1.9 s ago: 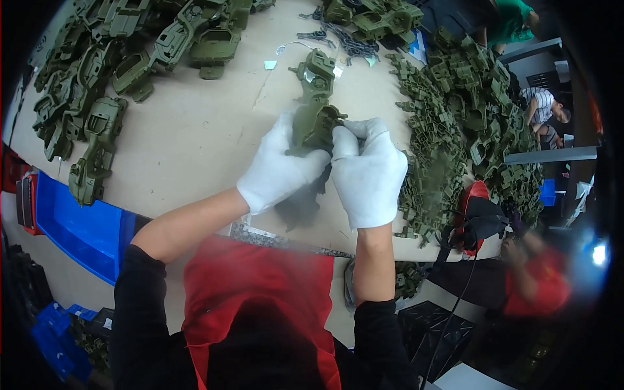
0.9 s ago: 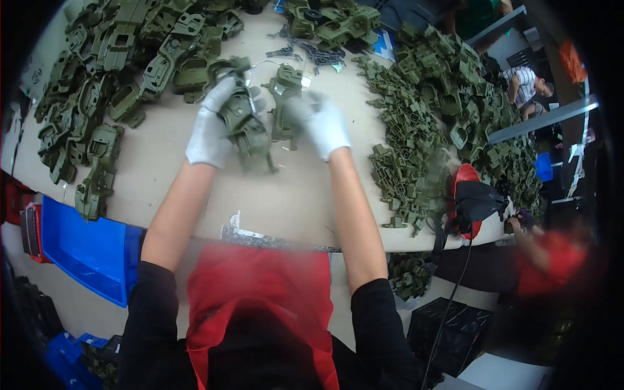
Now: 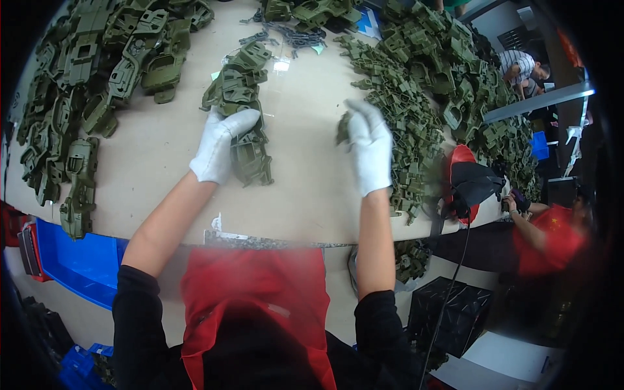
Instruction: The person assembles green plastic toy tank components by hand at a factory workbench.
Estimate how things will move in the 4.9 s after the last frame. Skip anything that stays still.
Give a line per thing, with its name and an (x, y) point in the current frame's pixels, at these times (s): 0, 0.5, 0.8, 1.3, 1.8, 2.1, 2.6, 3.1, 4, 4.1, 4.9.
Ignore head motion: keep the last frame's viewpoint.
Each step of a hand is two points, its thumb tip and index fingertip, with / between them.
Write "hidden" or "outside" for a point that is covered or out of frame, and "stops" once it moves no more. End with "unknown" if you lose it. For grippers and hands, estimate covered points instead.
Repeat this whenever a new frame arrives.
green toy vehicle body half: (242, 132) (249, 134) (251, 138) (255, 134) (250, 129) (253, 135) (250, 127) (196, 103) (231, 117) (231, 119) (219, 117)
green toy vehicle body half: (251, 63) (251, 63) (251, 63) (251, 63) (251, 63) (251, 63) (251, 63) (251, 63) (245, 110) (242, 112) (226, 109)
small green plastic insert: (237, 93) (249, 89) (251, 92) (258, 87) (252, 86) (256, 86) (260, 87) hidden hidden hidden hidden
small green plastic insert: (344, 128) (319, 155) (317, 146) (309, 143) (309, 140) (283, 155) (276, 150) (207, 126) hidden hidden hidden
left hand: (252, 113)/(248, 101) (260, 116)/(257, 102) (263, 118)/(259, 105) (270, 117)/(262, 102) (263, 116)/(263, 104) (265, 119)/(265, 106) (268, 137)/(270, 126) (196, 79)/(212, 73) (194, 109)/(264, 81) (200, 113)/(262, 82) (222, 96)/(238, 83)
right hand: (349, 118)/(346, 105) (328, 156)/(346, 145) (315, 155)/(325, 140) (307, 154)/(314, 141) (316, 141)/(315, 146) (286, 161)/(292, 156) (276, 162)/(281, 157) (272, 86)/(285, 85) (275, 112)/(271, 93) (274, 115)/(268, 95) (235, 166)/(266, 114)

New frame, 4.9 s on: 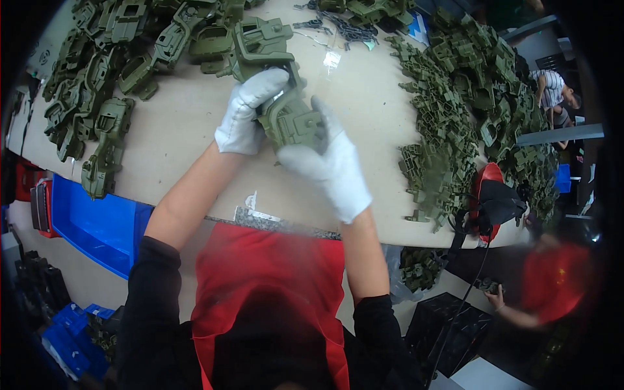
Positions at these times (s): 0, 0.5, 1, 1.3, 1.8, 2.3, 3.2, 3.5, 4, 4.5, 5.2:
green toy vehicle body half: (268, 97) (341, 153) (348, 178) (348, 171) (358, 164) (335, 142) (323, 142) (334, 156) (292, 120) (277, 114) (296, 100)
green toy vehicle body half: (280, 90) (352, 138) (352, 159) (349, 152) (358, 145) (339, 128) (323, 117) (338, 141) (312, 112) (297, 110) (313, 100)
left hand: (274, 76)/(290, 67) (335, 168)/(342, 110) (337, 195)/(344, 147) (335, 189)/(340, 140) (327, 156)/(316, 77) (325, 133)/(323, 100) (326, 133)/(326, 104) (325, 163)/(337, 110) (304, 146)/(301, 75) (280, 101)/(288, 69) (323, 135)/(323, 88)
right hand: (281, 148)/(315, 101) (372, 178)/(382, 132) (351, 213)/(370, 158) (347, 196)/(367, 146) (387, 152)/(403, 126) (363, 135)/(379, 113) (334, 121)/(340, 110) (328, 174)/(354, 127) (318, 140)/(334, 125) (300, 163)/(329, 115) (307, 165)/(332, 122)

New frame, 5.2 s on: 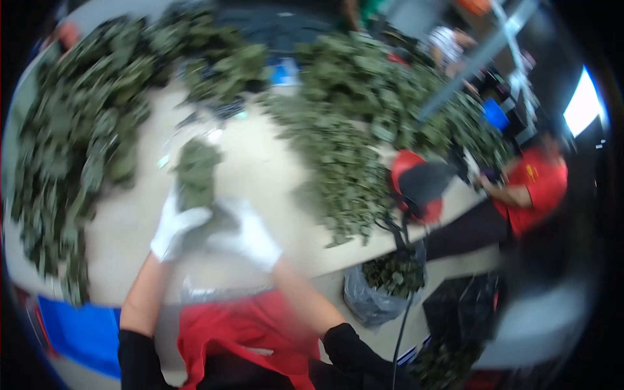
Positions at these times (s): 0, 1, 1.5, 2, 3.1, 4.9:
green toy vehicle body half: (193, 190) (318, 87) (364, 74) hidden hidden hidden
green toy vehicle body half: (203, 185) (323, 76) (363, 65) hidden hidden hidden
green toy vehicle body half: (234, 71) (234, 71) (234, 71) (239, 70) (227, 91) (183, 211)
left hand: (206, 214)/(201, 174) (184, 207)/(158, 168) (195, 216)/(180, 183) (197, 214)/(183, 184) (199, 209)/(185, 180) (206, 208)/(186, 178)
right hand: (209, 240)/(220, 198) (346, 94)/(357, 84) (383, 58)/(410, 62) (239, 80)/(241, 84) (244, 95)/(242, 89) (207, 191)/(204, 178)

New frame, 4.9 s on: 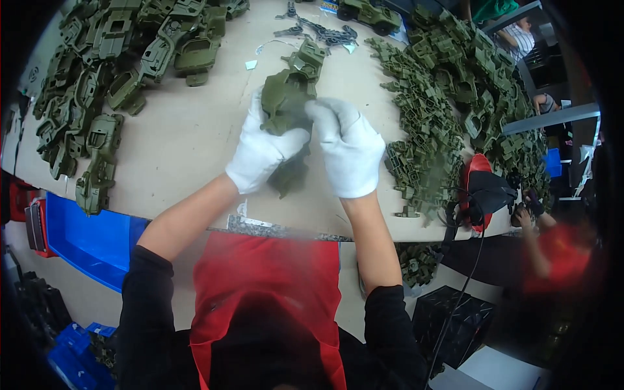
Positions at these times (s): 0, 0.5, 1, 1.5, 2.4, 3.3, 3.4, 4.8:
green toy vehicle body half: (288, 127) (278, 128) (276, 127) (293, 132) (305, 149) (283, 119) (284, 121) (283, 133)
small green plastic insert: (308, 97) (307, 86) (305, 87) (306, 90) (314, 111) (282, 79) (283, 81) (292, 95)
small green plastic insert: hidden hidden hidden hidden hidden (396, 138) (393, 138) (303, 153)
left hand: (307, 132)/(291, 91) (304, 129)/(293, 82) (303, 132)/(293, 87) (304, 126)/(301, 84) (303, 137)/(304, 104) (288, 99)/(281, 80) (297, 105)/(284, 79) (295, 137)/(274, 95)
right hand: (320, 114)/(323, 99) (318, 93)/(325, 91) (313, 89)/(318, 90) (316, 93)/(325, 85) outside (385, 145)/(394, 142) (384, 141)/(393, 139) (300, 162)/(308, 160)

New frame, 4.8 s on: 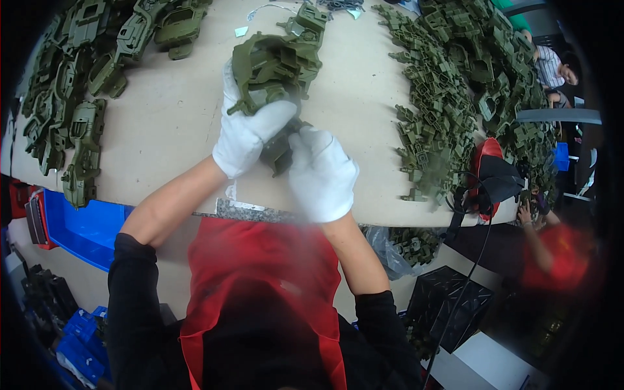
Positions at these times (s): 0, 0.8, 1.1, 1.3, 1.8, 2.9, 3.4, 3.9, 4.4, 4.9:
green toy vehicle body half: (271, 107) (272, 88) (260, 88) (259, 88) (259, 91) (261, 81) (272, 80) (319, 128) (318, 121) (325, 114)
green toy vehicle body half: (306, 39) (327, 85) (286, 86) (284, 84) (285, 87) (270, 67) (281, 64) (322, 108) (318, 100) (324, 94)
small green plastic insert: (285, 63) (278, 43) hidden hidden hidden hidden hidden hidden hidden hidden
left hand: (288, 110)/(265, 64) (228, 57)/(291, 50) (203, 63)/(286, 38) (209, 69)/(285, 41) (205, 73)/(281, 40) (263, 60)/(288, 43) (248, 72)/(279, 45) (307, 163)/(312, 76) (313, 152)/(313, 72) (323, 141)/(317, 67)
right hand: (295, 138)/(303, 136) (341, 73)/(341, 58) (308, 76)/(310, 58) (312, 76)/(317, 54) (308, 75)/(306, 54) (303, 105)/(329, 67) (331, 108)/(350, 79) (324, 148)/(338, 101) (331, 131)/(346, 66) (339, 123)/(345, 60)

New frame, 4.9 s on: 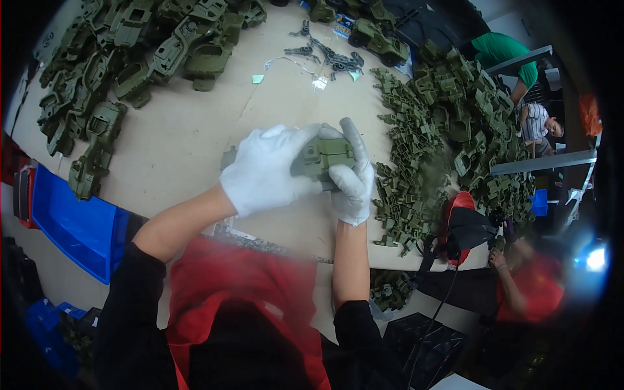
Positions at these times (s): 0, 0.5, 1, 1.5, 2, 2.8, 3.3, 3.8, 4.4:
green toy vehicle body half: (320, 166) (321, 153) (295, 154) (292, 134) (337, 134) (335, 161) (350, 157) (362, 166) (359, 157)
green toy vehicle body half: (322, 150) (323, 142) (304, 141) (301, 127) (346, 134) (347, 154) (360, 145) (368, 154) (366, 143)
left hand: (316, 188)/(320, 126) (327, 181)/(312, 139) (292, 173)/(300, 136) (289, 148)/(283, 112) (333, 147)/(339, 125) (343, 165)/(354, 140) (345, 172)/(354, 128) (356, 179)/(370, 138) (342, 174)/(350, 123)
right hand: (330, 174)/(342, 121) (323, 158)/(336, 125) (301, 162)/(311, 130) (297, 129)/(313, 112) (339, 128)/(355, 122) (358, 143)/(359, 135) (363, 160)/(377, 131) (373, 168)/(386, 133) (351, 170)/(374, 132)

